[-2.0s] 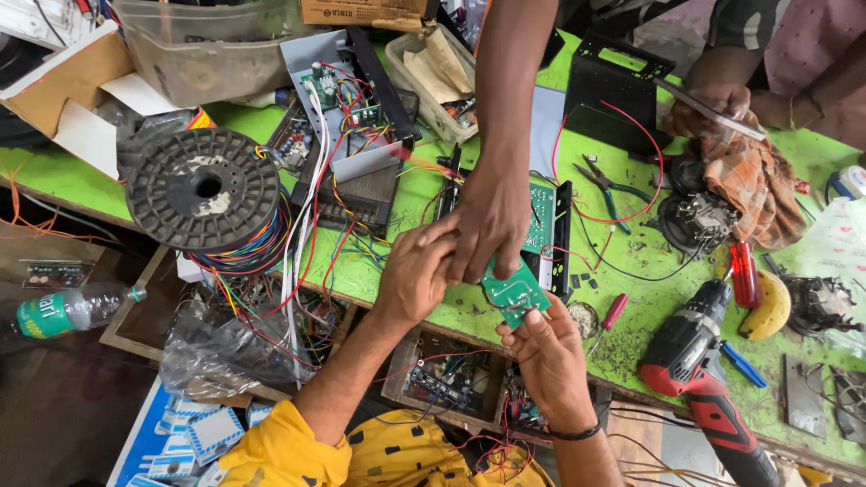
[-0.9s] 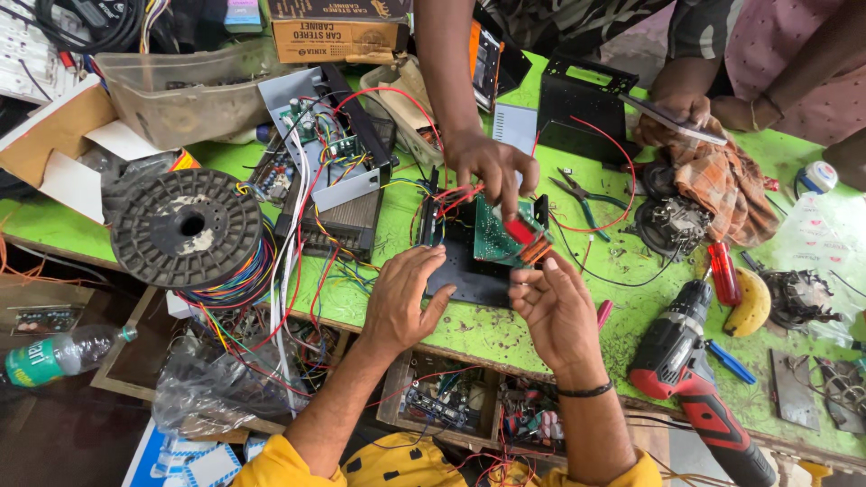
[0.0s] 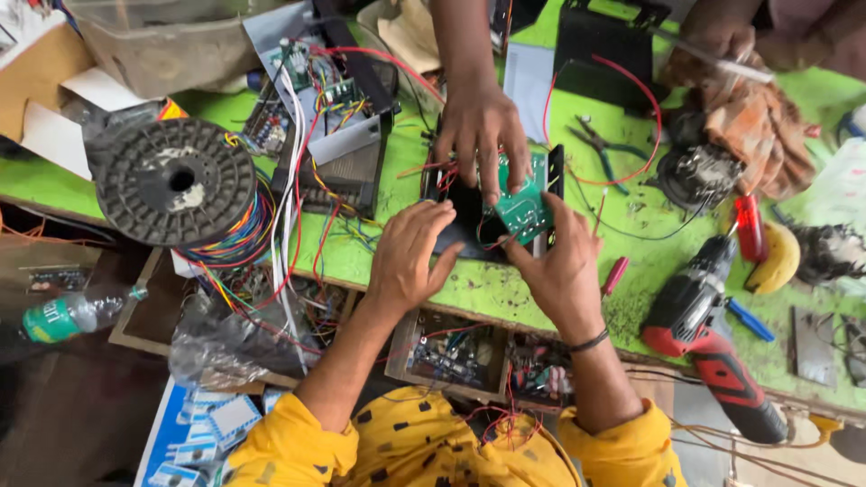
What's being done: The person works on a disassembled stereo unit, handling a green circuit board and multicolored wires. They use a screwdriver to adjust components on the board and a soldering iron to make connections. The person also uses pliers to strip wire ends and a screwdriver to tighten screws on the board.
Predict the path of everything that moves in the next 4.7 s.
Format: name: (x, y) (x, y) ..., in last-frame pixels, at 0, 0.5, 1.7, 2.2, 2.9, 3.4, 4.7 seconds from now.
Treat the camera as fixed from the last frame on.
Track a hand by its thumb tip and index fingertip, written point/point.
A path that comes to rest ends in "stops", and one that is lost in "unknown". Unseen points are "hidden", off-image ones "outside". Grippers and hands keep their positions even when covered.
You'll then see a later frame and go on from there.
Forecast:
small green circuit board: (522, 206) (504, 236) (494, 256) (492, 263) (493, 260) (491, 256) (494, 248)
left hand: (457, 245)/(449, 211) (480, 274)/(469, 214) (477, 283)/(463, 256) (476, 281)/(464, 255) (477, 280)/(465, 258) (478, 280)/(463, 254) (473, 264)/(464, 240)
right hand: (502, 245)/(547, 195) (480, 272)/(537, 238) (467, 309)/(520, 269) (471, 308)/(517, 269) (476, 308)/(519, 271) (488, 273)/(539, 227) (479, 323)/(524, 279)

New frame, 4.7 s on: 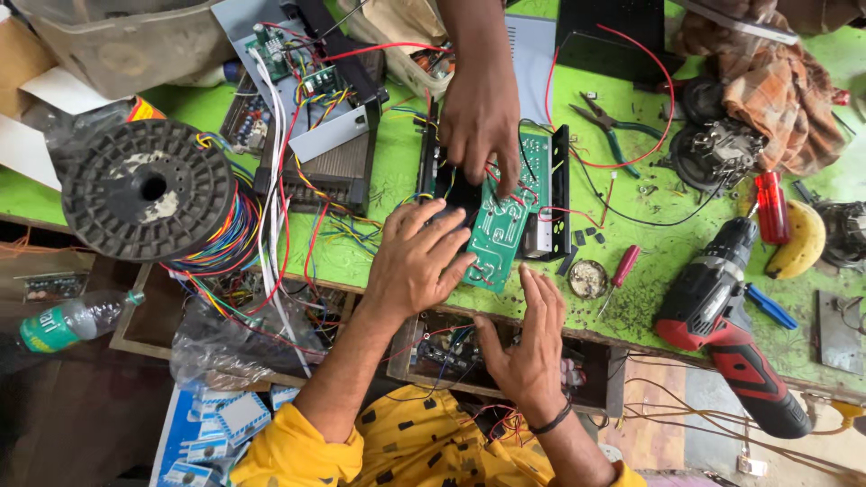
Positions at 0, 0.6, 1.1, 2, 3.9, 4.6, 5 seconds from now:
left hand: (473, 258)/(462, 233) (479, 267)/(462, 252) (479, 265)/(463, 253) (474, 272)/(460, 257) (491, 209)/(488, 197) (500, 212)/(500, 203) (501, 212)/(500, 204)
right hand: (481, 318)/(527, 272) (499, 300)/(510, 269) (497, 299)/(513, 266) (524, 270)/(531, 245) unknown

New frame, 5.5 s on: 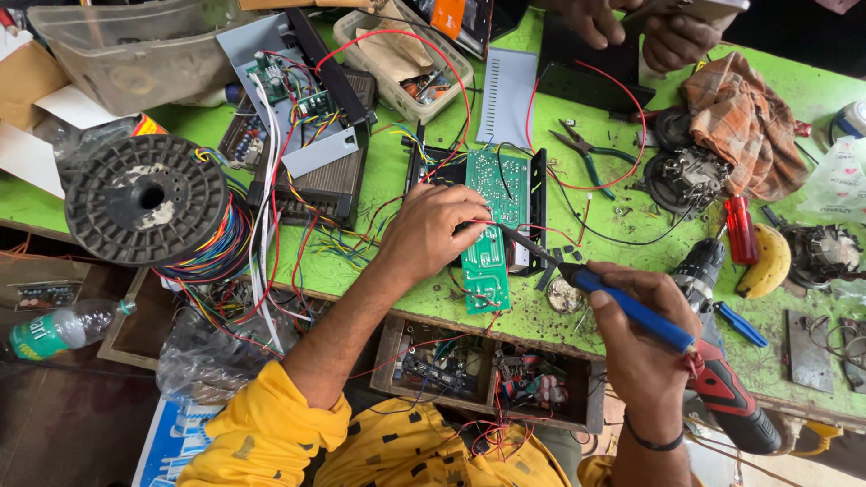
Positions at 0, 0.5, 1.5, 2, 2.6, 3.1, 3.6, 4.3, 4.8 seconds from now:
blue-handled soldering iron: (598, 288) (598, 289) (664, 362) (585, 354) (576, 346) (583, 343) (566, 357) (555, 369) (563, 363)
long red wire: (444, 54) (444, 54) (412, 131) (424, 177) stops
short red wire: hidden hidden hidden (483, 271) (474, 275) (459, 336) (465, 344) stops
left hand: (483, 230)/(484, 223) (482, 230)/(483, 223) (415, 223)/(405, 226) (480, 277)/(465, 278) (472, 281)/(461, 284) (468, 283)/(456, 281) (469, 283)/(464, 283) stops
right hand: (598, 297)/(609, 281) (597, 294)/(607, 279) (675, 381)/(685, 377) (594, 369)/(607, 360) (588, 359)/(598, 350) (604, 356)/(608, 347) (573, 378)/(589, 370) (550, 390)/(566, 380) (566, 383)/(583, 371)

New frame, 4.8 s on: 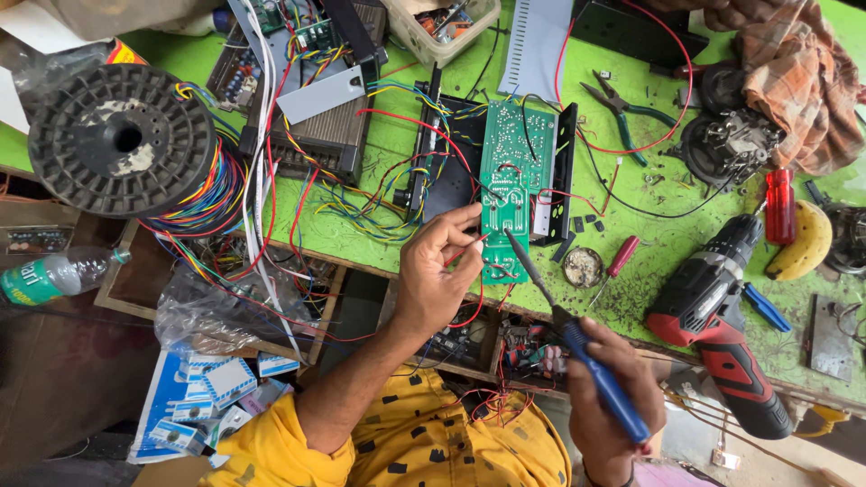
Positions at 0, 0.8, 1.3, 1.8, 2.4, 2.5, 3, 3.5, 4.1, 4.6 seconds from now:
blue-handled soldering iron: (574, 335) (672, 344) (653, 346) (669, 364) (657, 351) (653, 345) (613, 353) (583, 335) (577, 339) (569, 341)
short red wire: (475, 314) (449, 294) (390, 239) (479, 192) (492, 176) stops
left hand: (480, 246)/(474, 245) (434, 222)/(428, 218) (366, 195)/(364, 195) (453, 222)/(443, 193) (398, 227)/(388, 214) (387, 229)/(380, 221) (498, 280)/(466, 219) (501, 293)/(488, 235) (494, 292)/(489, 242) (493, 292)/(489, 243)
right hand: (575, 356)/(594, 345) (724, 376)/(708, 359) (667, 359)/(677, 353) (678, 376)/(689, 369) (671, 361)/(672, 358) (664, 354)/(667, 353) (620, 374)/(638, 363) (583, 356)/(603, 348) (576, 364)/(596, 356) (560, 363)/(584, 357)

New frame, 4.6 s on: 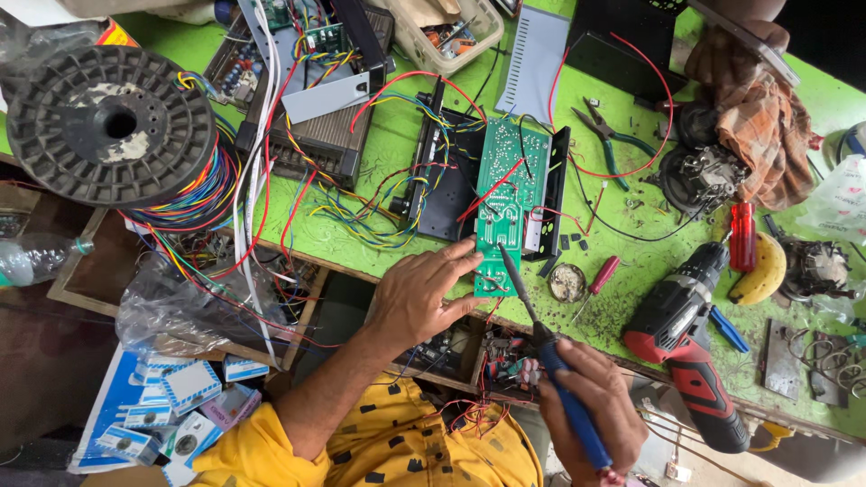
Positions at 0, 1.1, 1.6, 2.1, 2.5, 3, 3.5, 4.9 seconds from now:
small green circuit board: (498, 245) (498, 244) (501, 244) (500, 244) (499, 244) (500, 245) (497, 256) (464, 244)
blue-handled soldering iron: (551, 354) (605, 300) (620, 198) (624, 203) (621, 207) (630, 213) hidden hidden
left hand: (477, 304)/(476, 255) (478, 301)/(477, 255) (476, 302)/(480, 255) (476, 302)/(480, 255) (476, 301)/(478, 257) (477, 302)/(478, 256) (468, 305)/(455, 253) (446, 289)/(444, 238)
right hand: (541, 376)/(565, 371) (664, 305)/(647, 303) (652, 174)/(644, 151) (663, 167)/(656, 159) (668, 168)/(657, 166) (676, 179)/(665, 172) outside outside/(851, 403)

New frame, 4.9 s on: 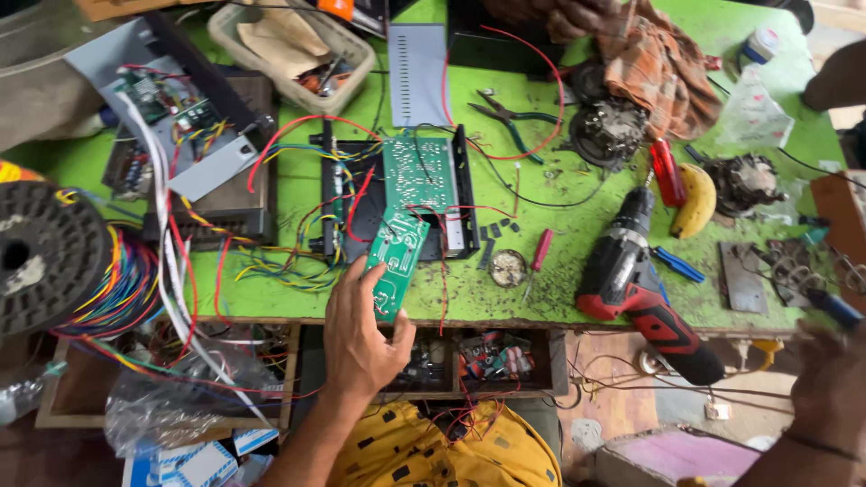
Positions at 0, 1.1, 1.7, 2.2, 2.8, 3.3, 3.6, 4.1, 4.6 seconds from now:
small green circuit board: (394, 264) (389, 288) (392, 290) (392, 295) (393, 305) (394, 309) stops
pink-handled screwdriver: (539, 258) (540, 252) (543, 237) (492, 313) (433, 346) stops
left hand: (401, 309)/(380, 262) (403, 312)/(363, 261) (392, 320)/(378, 267) (389, 323)/(383, 280) (390, 337)/(386, 297) (389, 343)/(385, 300) stops
right hand: (862, 312)/(828, 301) (540, 270)/(549, 275) (571, 271)/(576, 270) (454, 322)/(454, 313) (412, 321)/(420, 323) (410, 329)/(420, 329) stops

